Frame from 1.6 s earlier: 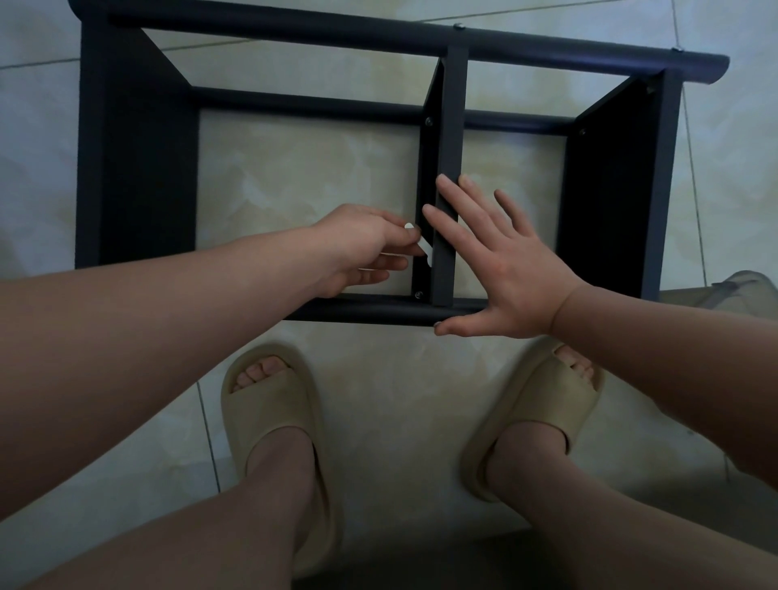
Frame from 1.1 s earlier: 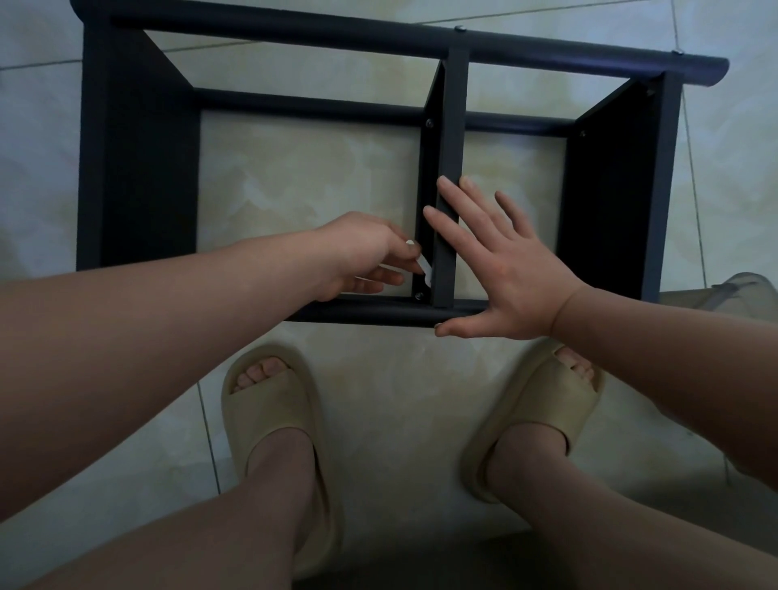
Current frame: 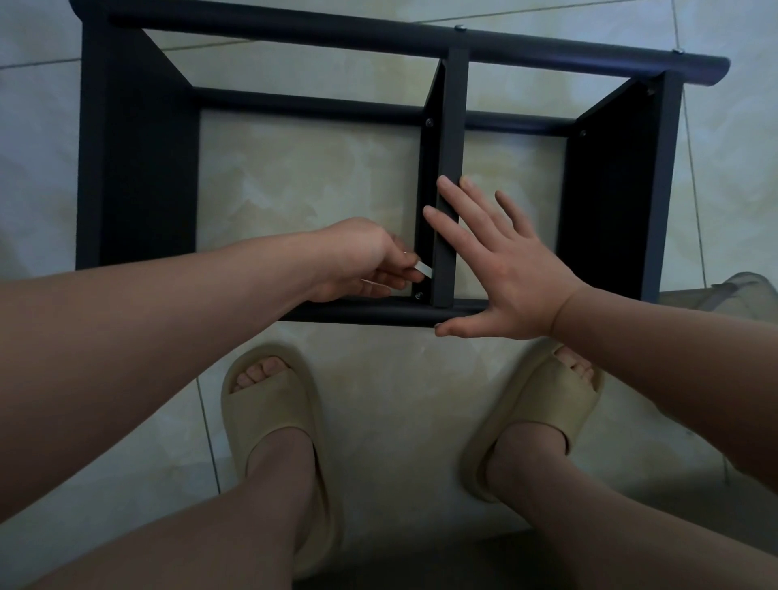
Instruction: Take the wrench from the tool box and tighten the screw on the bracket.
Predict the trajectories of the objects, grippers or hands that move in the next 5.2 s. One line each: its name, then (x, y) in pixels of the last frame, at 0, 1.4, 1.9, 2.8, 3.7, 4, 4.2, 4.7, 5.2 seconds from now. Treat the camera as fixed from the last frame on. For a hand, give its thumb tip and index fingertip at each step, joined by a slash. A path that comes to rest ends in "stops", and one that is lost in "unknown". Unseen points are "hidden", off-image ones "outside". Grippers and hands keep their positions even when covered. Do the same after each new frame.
black metal shelf rack: (389, 172) (381, 175) (399, 196) (332, 258) (302, 458) (276, 482) (276, 444) (278, 407) (277, 399)
small silver wrench: (421, 268) (385, 254) (421, 27) (359, 197) outside (327, 562) (311, 478) (334, 443) (366, 423)
left hand: (412, 262)/(416, 263) (361, 255)/(369, 263) (389, 17)/(401, 23) (311, 163)/(332, 191) (301, 567)/(323, 584) (281, 527)/(291, 574) (265, 452)/(279, 494) (320, 427)/(323, 441) (360, 392)/(362, 410)
right hand: (430, 323)/(431, 205) (441, 311)/(430, 202) (491, 67)/(487, 25) (506, 139)/(499, 103) (453, 523)/(462, 469) outside/(447, 383) (378, 583)/(431, 342) (380, 553)/(428, 337) (381, 550)/(429, 337)

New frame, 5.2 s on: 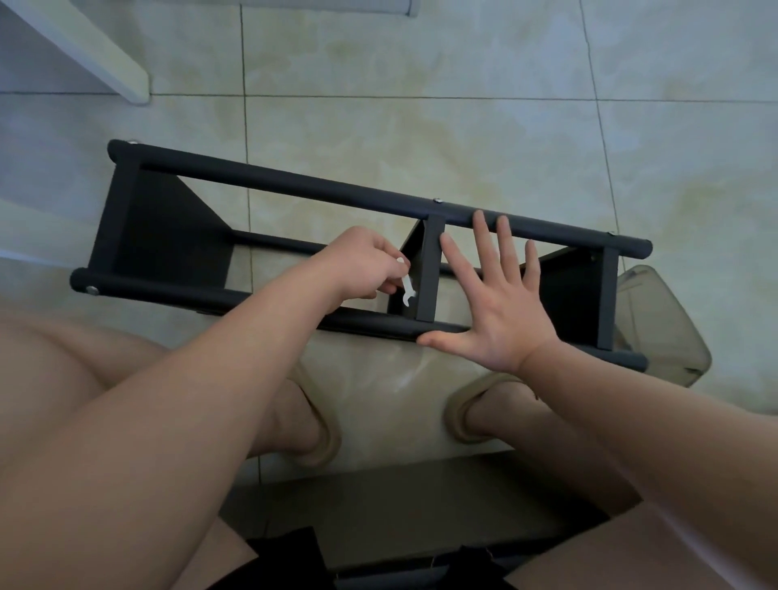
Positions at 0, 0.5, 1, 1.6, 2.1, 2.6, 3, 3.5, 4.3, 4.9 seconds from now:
small silver wrench: (406, 282) (408, 281) (413, 272) (414, 272) (415, 270) (411, 283) (408, 289) (403, 296) (396, 299) (404, 277)
left hand: (404, 266)/(406, 271) (407, 263)/(407, 269) (414, 261)/(411, 261) (413, 258)/(414, 260) (413, 257)/(414, 260) (407, 271)/(411, 281) (395, 277)/(404, 283) (386, 288)/(398, 303) (377, 296)/(389, 302) (405, 264)/(403, 264)

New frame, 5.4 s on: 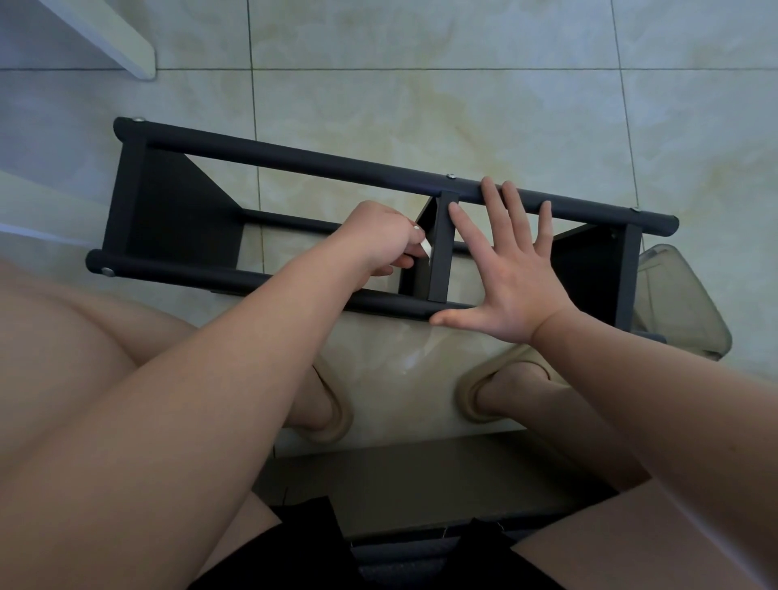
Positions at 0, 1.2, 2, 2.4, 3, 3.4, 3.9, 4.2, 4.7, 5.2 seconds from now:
small silver wrench: (424, 244) (423, 261) (417, 271) (413, 278) (413, 283) (421, 270) (420, 255) (422, 246) (424, 254) (423, 262)
left hand: (418, 229)/(421, 232) (416, 249)/(423, 259) (400, 262)/(412, 273) (396, 273)/(406, 287) (396, 285)/(405, 288) (417, 262)/(424, 265) (416, 243)/(420, 238) (416, 231)/(420, 232) (419, 239)/(421, 242) (416, 250)/(421, 256)

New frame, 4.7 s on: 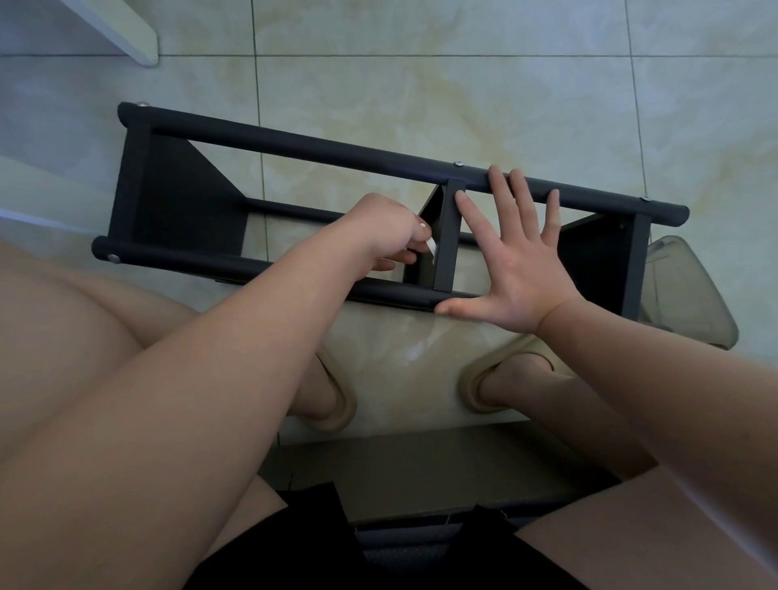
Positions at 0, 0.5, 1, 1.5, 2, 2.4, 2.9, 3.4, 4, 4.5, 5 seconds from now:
black metal shelf rack: (388, 221) (387, 221) (387, 221) (388, 222) (389, 223) (389, 224) (401, 239) (389, 208) (392, 138) (385, 162) (386, 153)
small silver wrench: (430, 243) (429, 251) (426, 255) (422, 259) (418, 266) (418, 271) (423, 151) (398, 119) (392, 174) (389, 225) (386, 174)
left hand: (425, 227)/(427, 231) (422, 239)/(427, 245) (414, 245)/(423, 248) (406, 250)/(414, 253) (400, 263)/(410, 271) (403, 275)/(408, 280) (390, 135)/(398, 153) (372, 109)/(375, 111) (373, 167)/(376, 166) (370, 217)/(366, 215) (373, 160)/(376, 171)
right hand: (431, 301)/(461, 192) (431, 301)/(460, 195) (430, 301)/(461, 192) (430, 301)/(461, 192) (431, 301)/(462, 194) (432, 303)/(459, 194) (508, 204)/(504, 165) (531, 158)/(529, 153) (503, 211)/(499, 203) (468, 256)/(472, 217) (405, 253)/(417, 172)

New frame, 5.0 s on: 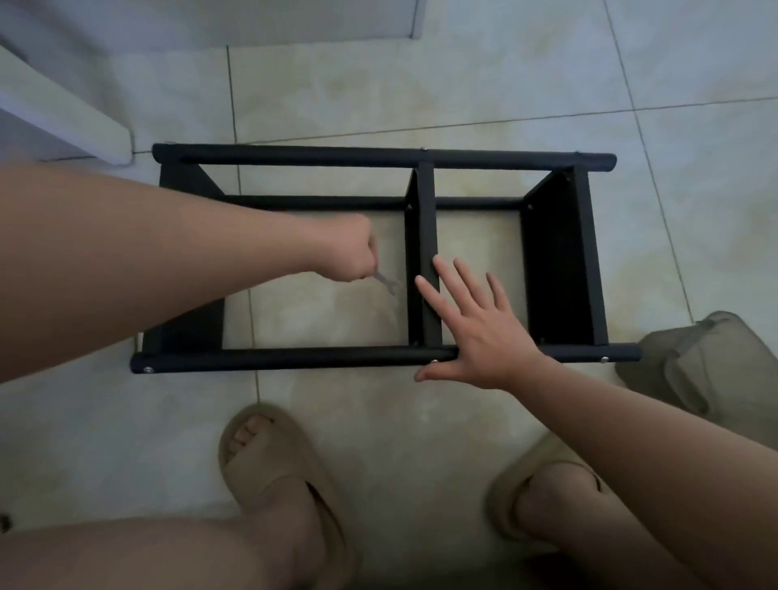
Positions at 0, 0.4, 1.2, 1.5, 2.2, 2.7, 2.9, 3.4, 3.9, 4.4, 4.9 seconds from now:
black metal shelf rack: (383, 258) (366, 245) stops
small silver wrench: (384, 281) (406, 318) (416, 303) (416, 299) (415, 296) (415, 297) (417, 300) (415, 304) (410, 314) (409, 325) (411, 327)
left hand: (368, 267)/(372, 278) (393, 317)/(399, 315) (419, 295)/(415, 299) (417, 296)/(415, 295) (415, 289)/(413, 291) (417, 288)/(415, 290) (418, 292)/(419, 299) (412, 295)/(416, 301) (400, 312)/(405, 317) (396, 327)/(401, 333) (402, 336)/(403, 334)
right hand: (413, 375)/(420, 275) (413, 357)/(424, 268) (411, 350)/(427, 266) stops

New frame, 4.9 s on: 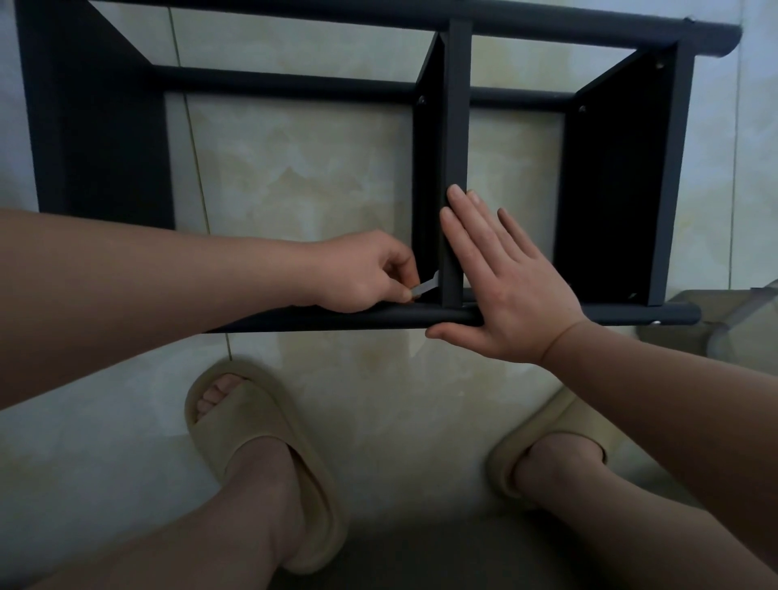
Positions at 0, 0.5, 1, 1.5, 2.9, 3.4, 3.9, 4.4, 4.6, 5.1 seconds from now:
small silver wrench: (423, 287) (420, 270) (431, 243) (431, 233) (430, 260) (424, 270) (420, 283) (419, 282) (421, 279) (421, 256)
left hand: (411, 297)/(414, 297) (405, 261)/(416, 261) (425, 236)/(431, 239) (431, 219)/(434, 227) (425, 248)/(433, 257) (412, 268)/(421, 273) (401, 290)/(409, 296) (408, 291)/(416, 288) (405, 280)/(412, 274) (426, 243)/(418, 239)

